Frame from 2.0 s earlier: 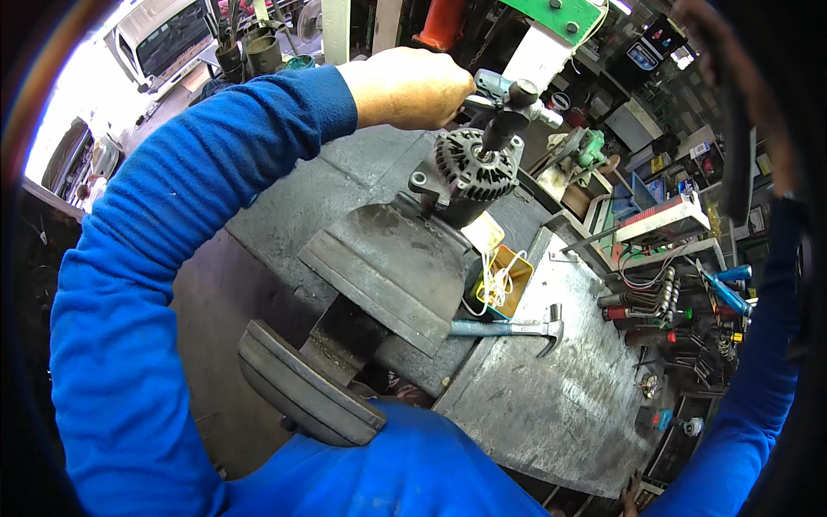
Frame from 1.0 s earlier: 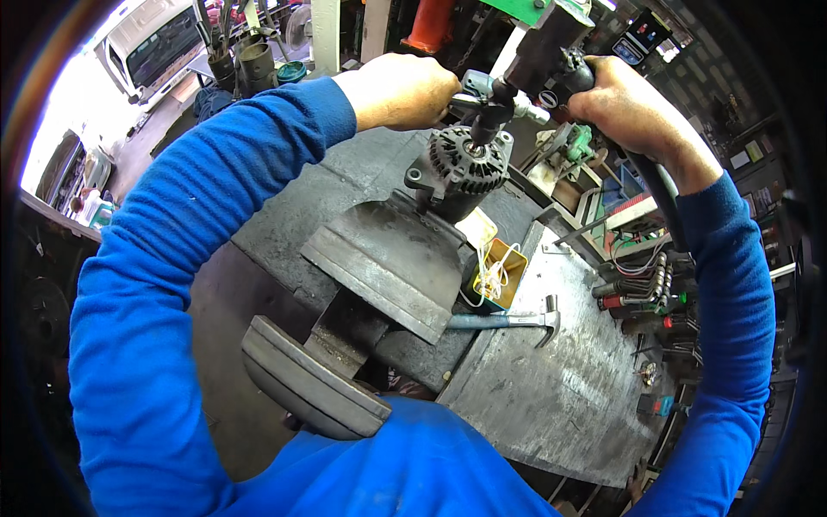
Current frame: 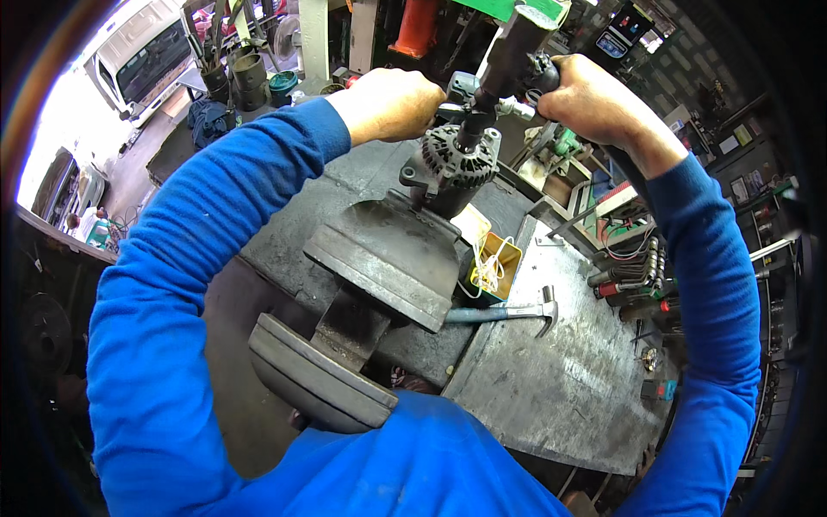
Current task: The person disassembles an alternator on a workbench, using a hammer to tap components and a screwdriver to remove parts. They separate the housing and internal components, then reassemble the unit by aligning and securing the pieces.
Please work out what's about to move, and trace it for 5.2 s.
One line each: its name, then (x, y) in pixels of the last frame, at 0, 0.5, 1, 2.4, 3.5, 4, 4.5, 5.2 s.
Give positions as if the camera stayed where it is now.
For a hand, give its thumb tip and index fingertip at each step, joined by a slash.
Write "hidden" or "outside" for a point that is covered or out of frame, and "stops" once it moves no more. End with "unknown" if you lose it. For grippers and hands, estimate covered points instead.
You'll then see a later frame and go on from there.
short black sledgehammer: (543, 74) (545, 79) (552, 55) (601, 195) (543, 385) (550, 384) (539, 389) (539, 389)
ball-peen hammer: (460, 111) (456, 111) (456, 111) (443, 73) (554, 346) stops
vented alternator front housing: (456, 158) (456, 158) (456, 158) (456, 158) (456, 158) (463, 142) (459, 127) (428, 108)
steel pipe sleeve with side hole: (448, 199) (448, 199) (448, 199) (448, 199) (448, 199) (448, 199) (438, 184) (417, 163)
left hand: (423, 118)/(424, 107) (424, 117)/(424, 107) (424, 117)/(423, 109) (450, 94)/(432, 87) (573, 312)/(576, 290) (465, 186)/(459, 117) (457, 167)/(463, 101) (435, 149)/(418, 85)
right hand: (549, 103)/(554, 93) (544, 109)/(553, 100) (539, 88)/(549, 84) (585, 218)/(590, 197) (531, 392)/(546, 376) (546, 383)/(563, 371) (513, 349)/(528, 334) (414, 204)/(420, 149)

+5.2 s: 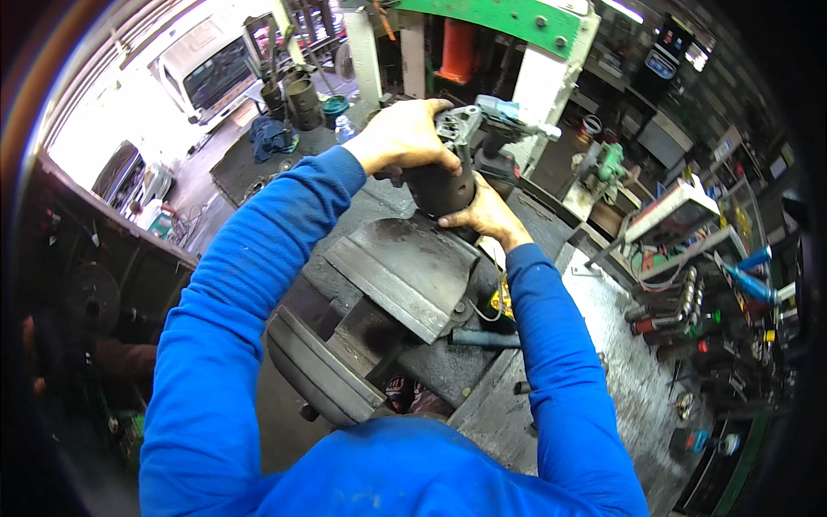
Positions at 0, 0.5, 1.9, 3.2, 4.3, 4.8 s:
ball-peen hammer: (523, 388) (523, 388) (523, 388) (523, 388) (588, 384) (556, 435)
vented alternator front housing: (446, 132) (191, 149) (183, 250) (265, 191) (304, 226) (304, 218)
steel pipe sleeve with side hole: (442, 185) (255, 168) (197, 240) (241, 192) (310, 235) (300, 217)
alternator rotor with shaft: hidden (457, 191) (322, 140) (310, 150) stops
left hand: (452, 171)/(441, 111) (212, 167)/(212, 115) (160, 252)/(186, 242) (240, 197)/(291, 183) (310, 253)/(304, 199) (307, 237)/(315, 193)
right hand: (441, 224)/(452, 173) (446, 216)/(464, 178) (317, 149)/(337, 140) (232, 221)/(279, 197) (584, 383)/(578, 382) (605, 448)/(636, 417)

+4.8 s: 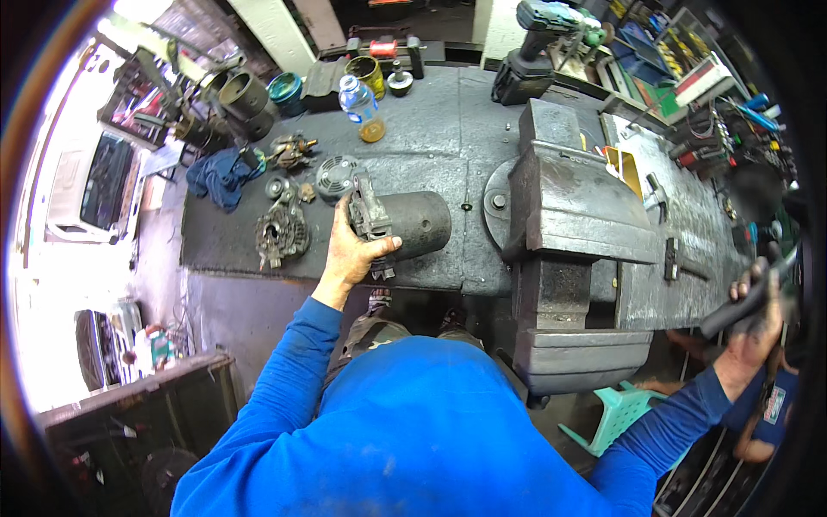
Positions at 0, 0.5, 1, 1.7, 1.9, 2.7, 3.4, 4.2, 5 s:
ball-peen hammer: (757, 278) (464, 230) (513, 204) (447, 227) (443, 222) (443, 229) stops
vented alternator front housing: (370, 225) (397, 158) (377, 125) (292, 188) (280, 196) (220, 265) (248, 244) (223, 230) (225, 234)
steel pipe sleeve with side hole: (415, 224) (403, 164) (397, 89) (397, 89) (397, 89) (449, 87) (421, 127) stops
plastic bottle with blue label: (360, 107) (360, 107) (360, 107) (360, 107) (360, 107) (360, 107) (360, 107) (487, 61) (491, 87)
left hand: (399, 242)/(355, 190) (411, 195)/(385, 131) (397, 140)/(379, 103) (242, 181)/(296, 161) (228, 195)/(272, 174) (185, 282)/(209, 251) (226, 254)/(244, 231) (204, 234)/(214, 222) (206, 235)/(212, 229)
right hand: (772, 271)/(767, 244) (435, 230)/(450, 230) (488, 212)/(510, 209) (449, 244)/(459, 226) (452, 230)/(466, 213) (478, 98)/(485, 69) (352, 104)/(351, 88) (457, 79)/(492, 59) (478, 132)/(499, 126)

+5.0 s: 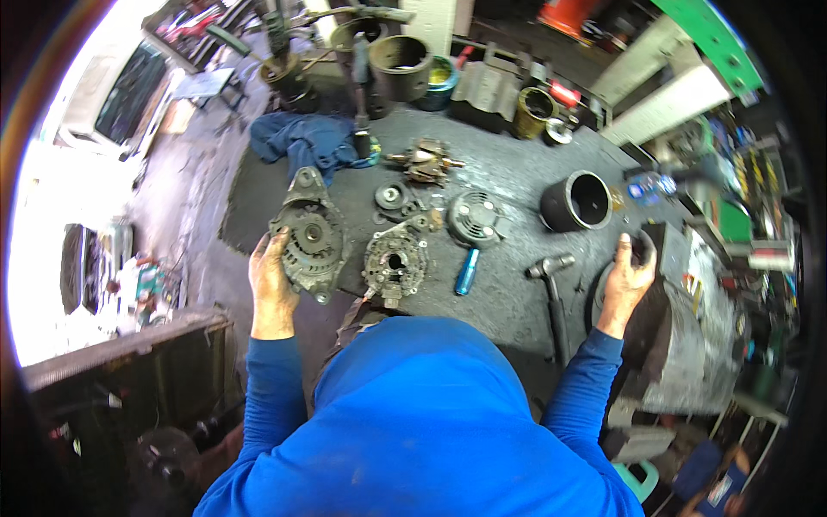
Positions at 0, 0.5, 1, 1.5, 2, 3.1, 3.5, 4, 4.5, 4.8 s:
vented alternator front housing: (311, 235) (365, 192) (474, 281) (563, 351) (498, 386) (463, 435) (460, 432) (468, 425) (467, 421) (476, 417)
short dark steel pipe section: hidden hidden hidden hidden hidden (526, 316) (518, 343) (507, 353) (505, 344) (530, 313)
left hand: (285, 230)/(290, 220) (336, 206)/(355, 187) (452, 311)/(468, 275) (533, 366)/(557, 320) (491, 385)/(504, 363) (460, 440)/(457, 424) (456, 437)/(456, 422) (468, 431)/(463, 417) (468, 425)/(460, 412) (477, 421)/(470, 408)
right hand: (623, 236)/(636, 233) (720, 462)/(723, 462) (678, 392)/(689, 387) (695, 389)/(701, 379) (621, 465)/(633, 458) (520, 342)/(525, 328) (518, 354)/(517, 352) (506, 367)/(502, 373) (502, 350)/(497, 354) (531, 316)/(524, 318)

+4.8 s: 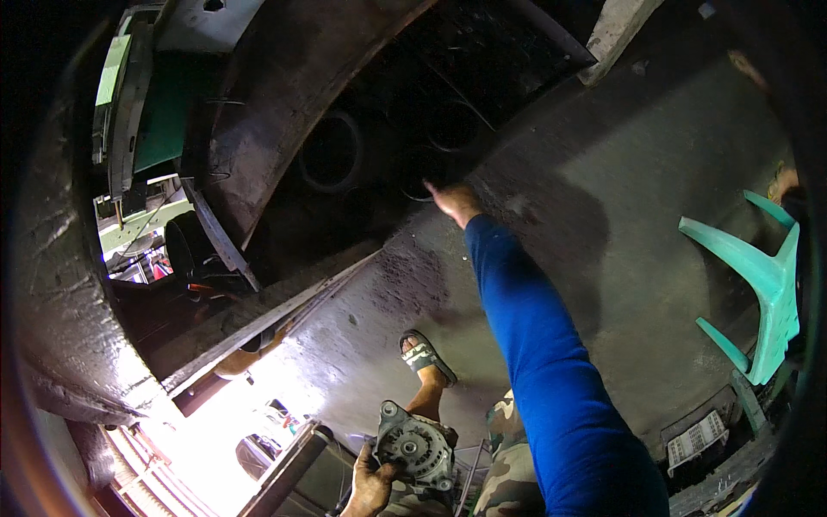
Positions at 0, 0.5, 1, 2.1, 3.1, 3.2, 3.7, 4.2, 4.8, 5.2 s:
vented alternator front housing: (412, 447) (405, 443) (416, 460) (222, 512) (135, 443) (130, 434) (127, 421) (130, 412) (110, 434) (110, 434)
dark steel pipe section: (454, 127) (455, 128) (573, 321) (297, 513) (126, 418) (125, 418) hidden hidden hidden hidden
blue-handled screwdriver: (119, 382) (119, 382) (119, 382) (119, 382) (119, 382) (119, 382) (119, 382) (120, 376) (100, 436) (92, 449)
left hand: (398, 462)/(390, 439) (391, 457)/(384, 435) (400, 475)/(399, 447) (229, 511)/(222, 497) (134, 440)/(137, 432) (126, 427)/(131, 420) (120, 412)/(122, 397) (130, 412)/(126, 401) (108, 437)/(100, 422) (118, 452)/(121, 448)
right hand: (426, 180)/(442, 184) (456, 145)/(466, 133) (574, 329)/(575, 334) (342, 509)/outside (139, 427)/(148, 434) (136, 440)/(142, 443) (121, 446)/(128, 456) (144, 379)/(133, 361) (109, 450)/(120, 433) (78, 448)/(80, 428)

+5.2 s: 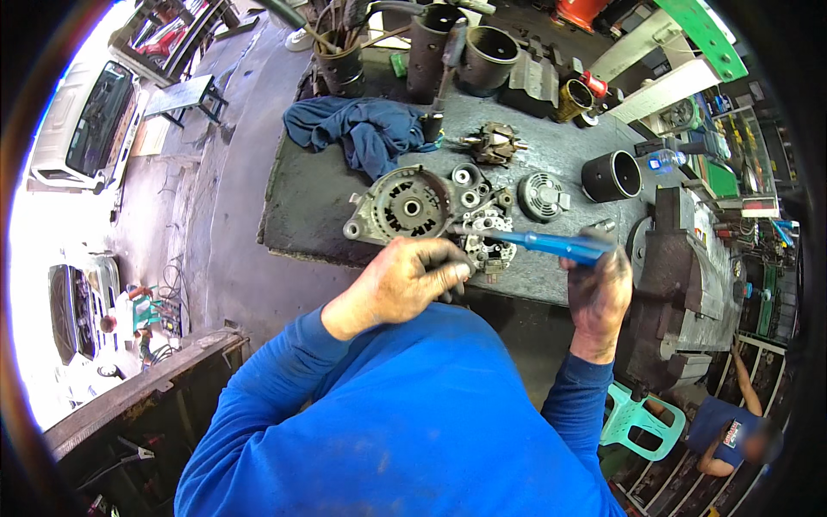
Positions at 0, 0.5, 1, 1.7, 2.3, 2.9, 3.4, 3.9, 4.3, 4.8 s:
ball-peen hammer: (600, 230) (600, 230) (600, 230) (600, 230) (600, 230) (600, 230) (600, 230) (600, 256) (628, 214) (565, 175)
vented alternator front housing: (408, 207) (410, 209) (398, 204) (404, 200) (401, 202) (394, 216) (385, 201) stops
blue-handled screwdriver: (543, 243) (414, 205) (404, 218) (402, 225) (394, 220) (404, 220) (423, 210) (413, 203) (438, 208) (451, 215)
left hand: (464, 269)/(464, 269) (376, 218)/(367, 186) (391, 206)/(385, 165) (417, 227)/(410, 209) (398, 223)/(397, 182) (367, 184)/(361, 178) (424, 232)/(414, 209) (418, 226)/(405, 219) (422, 229)/(412, 214) (427, 231)/(425, 216)
right hand: (608, 252)/(584, 228) (533, 165)/(482, 147) (484, 153)/(443, 150) (459, 158)/(424, 159) (421, 183)/(406, 183) (416, 160)/(389, 173) (437, 166)/(415, 158) (593, 256)/(608, 256) (622, 221)/(612, 223) (579, 185)/(587, 174)

